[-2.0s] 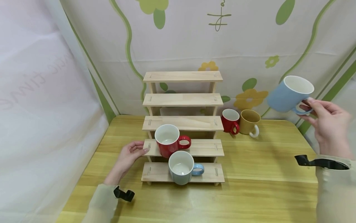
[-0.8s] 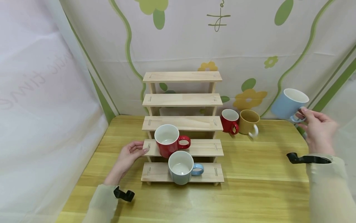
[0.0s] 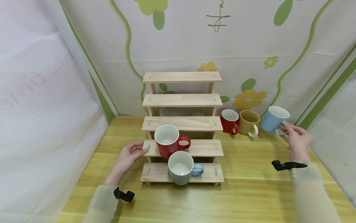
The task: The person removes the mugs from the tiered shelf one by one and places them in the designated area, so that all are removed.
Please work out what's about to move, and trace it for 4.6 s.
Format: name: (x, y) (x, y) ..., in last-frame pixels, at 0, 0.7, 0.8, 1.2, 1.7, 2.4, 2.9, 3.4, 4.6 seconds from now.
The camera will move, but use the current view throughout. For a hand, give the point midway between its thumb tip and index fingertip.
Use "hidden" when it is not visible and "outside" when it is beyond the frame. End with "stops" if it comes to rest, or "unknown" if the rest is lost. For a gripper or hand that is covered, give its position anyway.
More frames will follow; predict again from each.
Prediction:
light blue mug: (275, 119) (269, 124) (269, 124) stops
right hand: (287, 124) (281, 129) (280, 129) (277, 128) (275, 129) (278, 124) (285, 103) (262, 97) (195, 132)

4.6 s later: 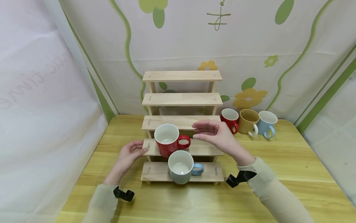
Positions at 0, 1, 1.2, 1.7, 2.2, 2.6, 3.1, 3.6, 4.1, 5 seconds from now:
red mug with white inside: (167, 139) (167, 140) (167, 140) (167, 140) (168, 139) (168, 137) (176, 129) (198, 114) (226, 111) (257, 109)
right hand: (195, 132) (181, 140) stops

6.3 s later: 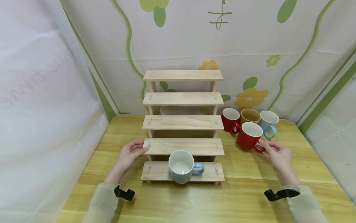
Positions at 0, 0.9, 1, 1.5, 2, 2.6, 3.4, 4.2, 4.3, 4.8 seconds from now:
right hand: (262, 143) (257, 146) (257, 146) (265, 136) (267, 121) (225, 133) (197, 163) (196, 169) stops

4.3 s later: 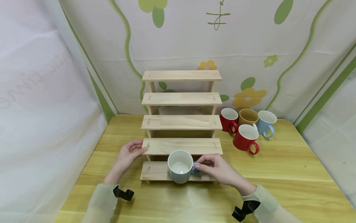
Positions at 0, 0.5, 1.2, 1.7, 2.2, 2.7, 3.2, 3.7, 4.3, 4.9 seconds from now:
light blue mug: (180, 167) (181, 166) (183, 163) (200, 146) (231, 122) (262, 111) (281, 112) (280, 125) (271, 140) (268, 139)
right hand: (195, 169) (195, 169) (199, 166) (219, 151) (251, 132) (283, 123) (299, 124) (296, 134) (283, 148) (278, 148)

